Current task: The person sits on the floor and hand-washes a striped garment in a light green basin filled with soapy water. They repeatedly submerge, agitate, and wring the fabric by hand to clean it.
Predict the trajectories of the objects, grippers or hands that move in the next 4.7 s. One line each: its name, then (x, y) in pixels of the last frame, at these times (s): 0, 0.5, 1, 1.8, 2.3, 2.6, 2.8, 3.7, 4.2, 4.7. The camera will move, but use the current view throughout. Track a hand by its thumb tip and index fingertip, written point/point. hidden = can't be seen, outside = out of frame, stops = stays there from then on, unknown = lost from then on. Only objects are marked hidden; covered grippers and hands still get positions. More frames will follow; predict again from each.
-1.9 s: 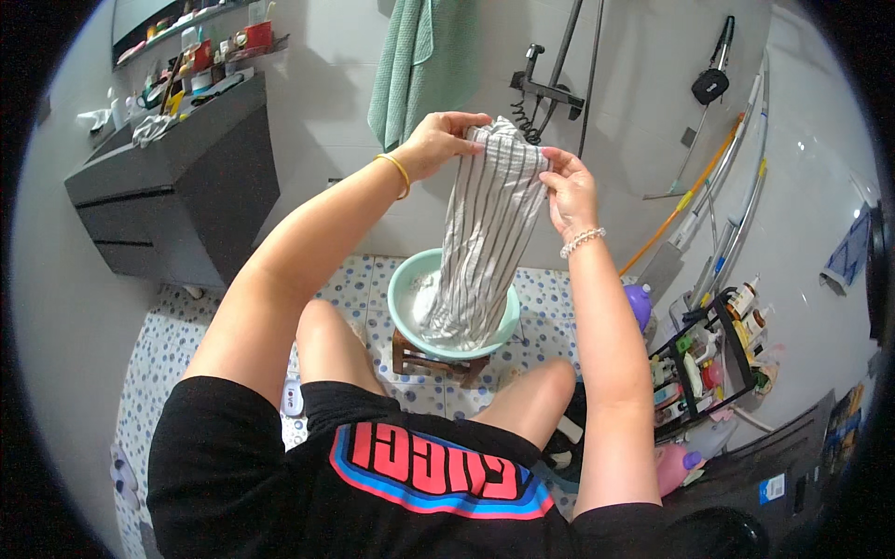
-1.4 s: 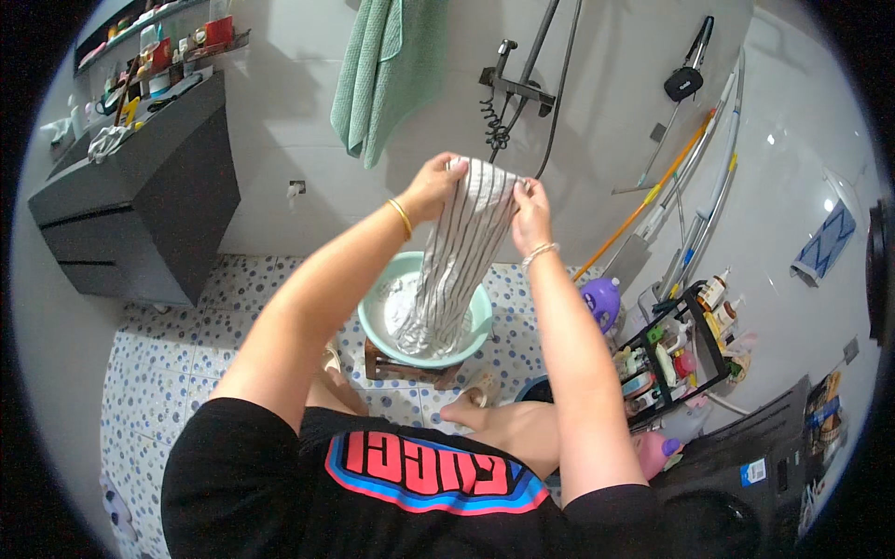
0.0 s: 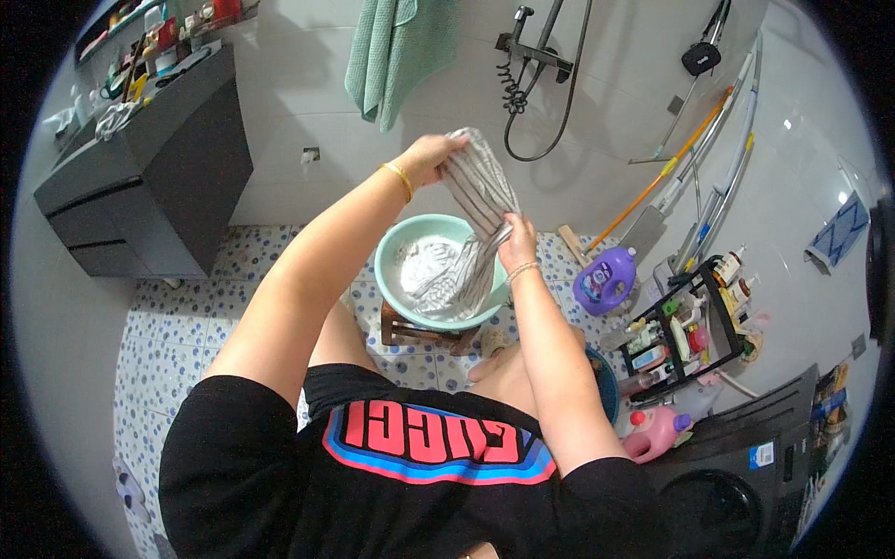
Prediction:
white striped garment: (475, 240) (444, 272) (447, 271) (471, 237) (467, 249) (462, 257) (444, 282) (447, 292) (460, 286) (459, 274)
left hand: (467, 136)/(469, 145) (444, 204)/(451, 211) (450, 230)/(457, 236) (458, 199)/(463, 187) (459, 214)/(456, 200) (464, 215)/(461, 217) (455, 233)/(461, 238) (440, 256)/(435, 263) (417, 266)/(414, 270) (440, 278)/(434, 276)
right hand: (508, 215)/(505, 209) (430, 222)/(437, 219) (461, 213)/(460, 225) (520, 210)/(507, 221) (498, 235)/(508, 228) (497, 224)/(497, 220) (451, 233)/(455, 237) (446, 245)/(449, 258) (428, 279)/(429, 278) (427, 242)/(428, 252)

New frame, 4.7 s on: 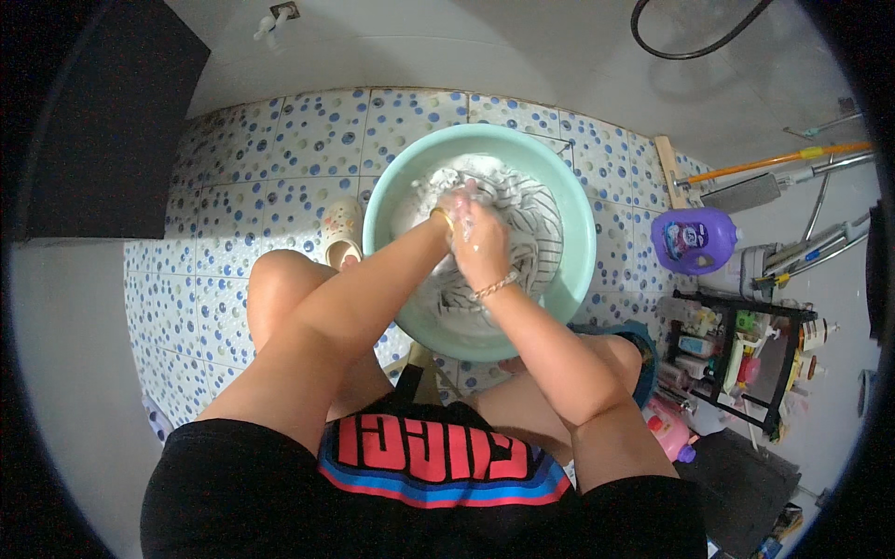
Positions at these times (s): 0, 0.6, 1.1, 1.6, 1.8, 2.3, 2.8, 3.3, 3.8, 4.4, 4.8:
white striped garment: (515, 238) (532, 248) (488, 245) (502, 239) (507, 243) (492, 261) (507, 257) (490, 268) (493, 274) (519, 259) (509, 239)
left hand: (484, 221)/(476, 210) (507, 178)/(514, 201) (463, 190)/(453, 185) (444, 183)/(451, 191) (469, 179)/(475, 196) (495, 173)/(504, 198) (536, 160)/(541, 191) (491, 159)/(504, 171) (514, 167)/(523, 191) (556, 200)/(546, 193) (474, 92)/(531, 133)
right hand: (466, 195)/(467, 204) (492, 220)/(493, 228) (518, 199)/(526, 205) (466, 198)/(465, 200) (453, 191)/(453, 200) (521, 176)/(513, 194) (557, 184)/(519, 195) (511, 209)/(511, 209) (540, 168)/(535, 192) (596, 170)/(574, 191) (538, 230)/(538, 225)

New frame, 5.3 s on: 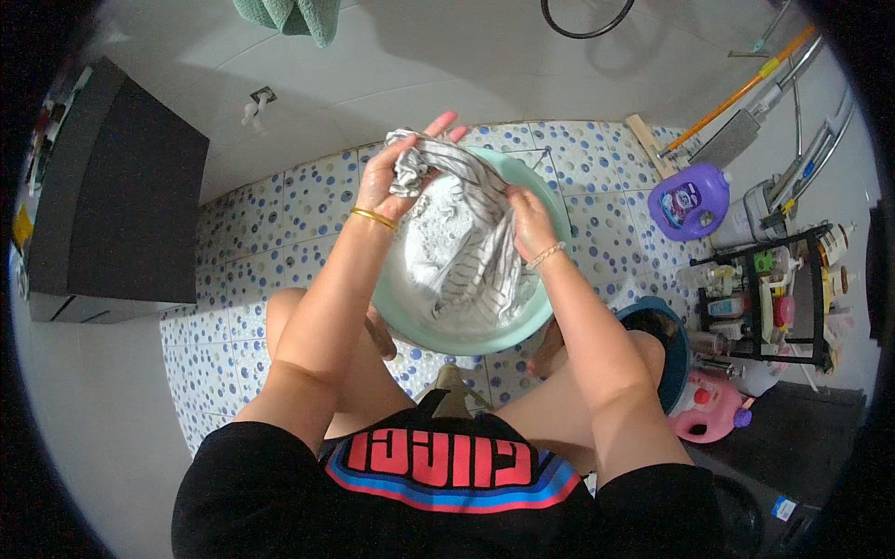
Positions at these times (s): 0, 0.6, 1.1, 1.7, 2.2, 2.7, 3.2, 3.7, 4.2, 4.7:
white striped garment: (478, 231) (484, 269) (467, 271) (489, 255) (478, 245) (487, 245) (460, 274) (472, 264) (492, 245) (492, 249)
left hand: (415, 133)/(445, 122) (456, 178)/(492, 191) (465, 178)/(479, 193) (490, 195)/(497, 210) (440, 165)/(448, 162) (451, 164)/(466, 172) (453, 166)/(476, 182) (459, 191)/(475, 208) (435, 245)/(421, 239) (442, 214)/(445, 217)
right hand: (507, 189)/(498, 188) (488, 173)/(495, 189) (459, 202)/(468, 208) (528, 186)/(528, 178) (512, 209)/(521, 182) (547, 162)/(552, 165) (433, 209)/(446, 215) (461, 177)/(471, 201) (450, 243)/(449, 233) (432, 207)/(441, 213)

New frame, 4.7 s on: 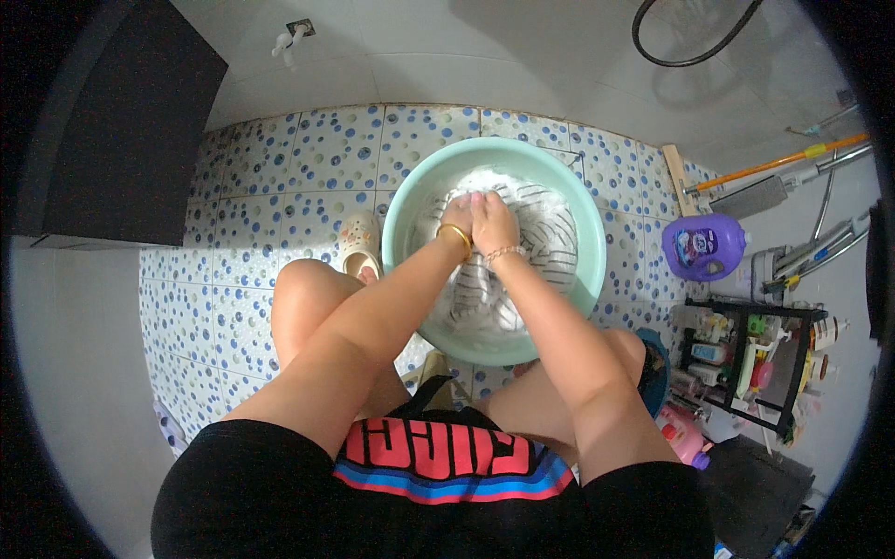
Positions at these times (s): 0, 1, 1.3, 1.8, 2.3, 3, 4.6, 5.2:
white striped garment: (520, 252) (549, 267) (523, 266) (523, 285) (542, 251) (533, 250) (552, 279) (549, 263)
left hand: (475, 200)/(475, 203) (534, 281)/(513, 244) (500, 248)/(489, 254) (561, 184)/(560, 198) (480, 218)/(464, 173) (511, 155)/(519, 144) (541, 177)/(516, 142) (470, 193)/(455, 186)
right hand: (475, 196)/(481, 203) (648, 218)/(622, 218) (564, 244)/(595, 219) (577, 256)/(577, 252) (653, 222)/(640, 213) (599, 212)/(610, 194) (615, 244)/(617, 235) (686, 237)/(678, 225)

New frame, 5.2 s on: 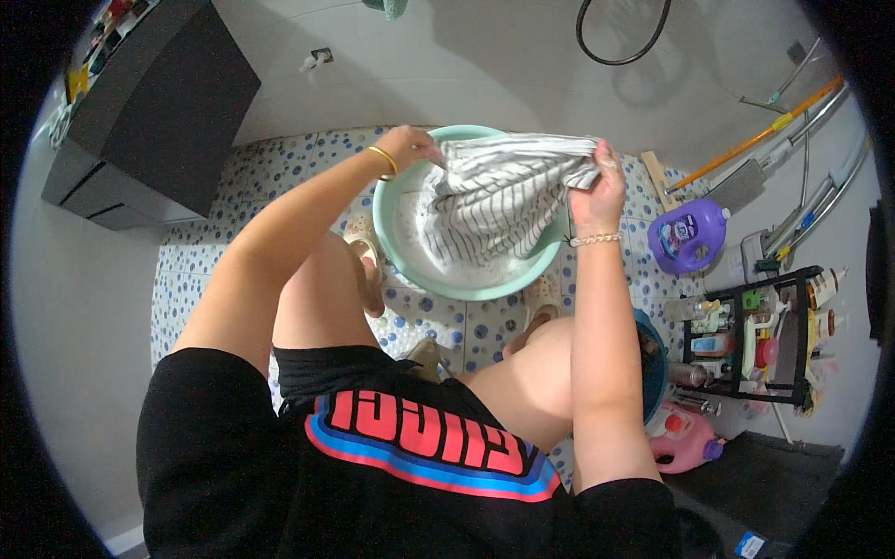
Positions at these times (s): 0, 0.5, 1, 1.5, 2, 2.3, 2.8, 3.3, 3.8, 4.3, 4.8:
white striped garment: (501, 196) (497, 200) (479, 178) (473, 200) (462, 209) (469, 234) (471, 234) (473, 228) (482, 219) (473, 206) (466, 210)
left hand: (440, 154)/(430, 155) (494, 171)/(500, 157) (493, 75)/(490, 101) (434, 71)/(491, 116) (474, 140)/(473, 144) (456, 203)/(449, 197) (458, 187)/(459, 199) (482, 158)/(496, 176) (511, 171)/(498, 179) (474, 139)/(483, 148) (491, 145)/(503, 166)
right hand: (604, 146)/(595, 140) (602, 138)/(585, 135) (534, 151)/(541, 143) (498, 150)/(492, 151) (486, 160)/(487, 171) (472, 212)/(486, 210) (458, 169)/(464, 184) (487, 151)/(488, 172) (515, 142)/(507, 175) (507, 152)/(511, 168) (490, 138)/(497, 164)

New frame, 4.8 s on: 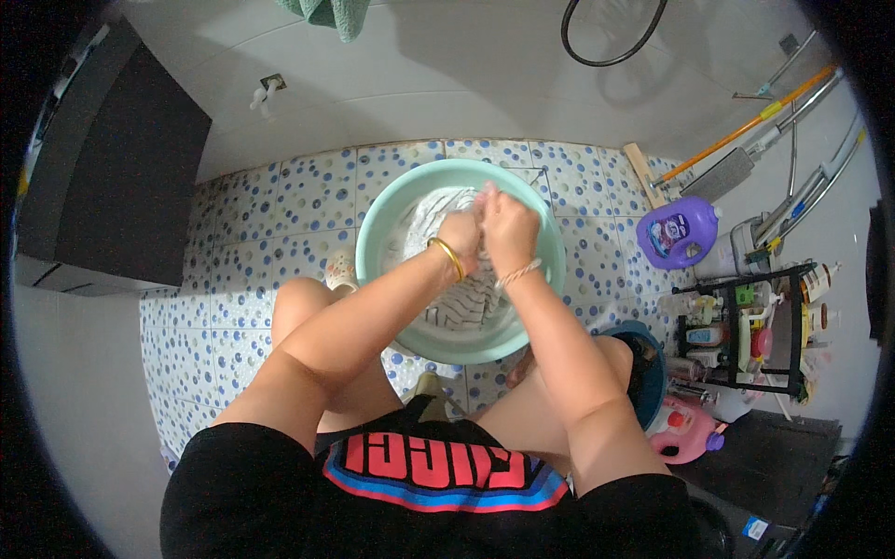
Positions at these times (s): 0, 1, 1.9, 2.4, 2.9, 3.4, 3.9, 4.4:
white striped garment: (461, 273) (456, 274) (458, 256) (456, 275) (453, 274) (463, 264) (454, 261) (454, 255)
left hand: (481, 191)/(496, 212) (465, 203)/(477, 212) (448, 176)/(455, 184) (453, 196)/(478, 215) (460, 193)/(472, 211) (481, 226)/(480, 223) (450, 180)/(456, 188) (462, 193)/(459, 187)
right hand: (482, 191)/(490, 216) (462, 215)/(472, 226) (487, 235)/(514, 243) (461, 222)/(469, 232) (455, 222)/(462, 237) (504, 212)/(523, 231) (498, 243)/(497, 226) (495, 238)/(492, 236)

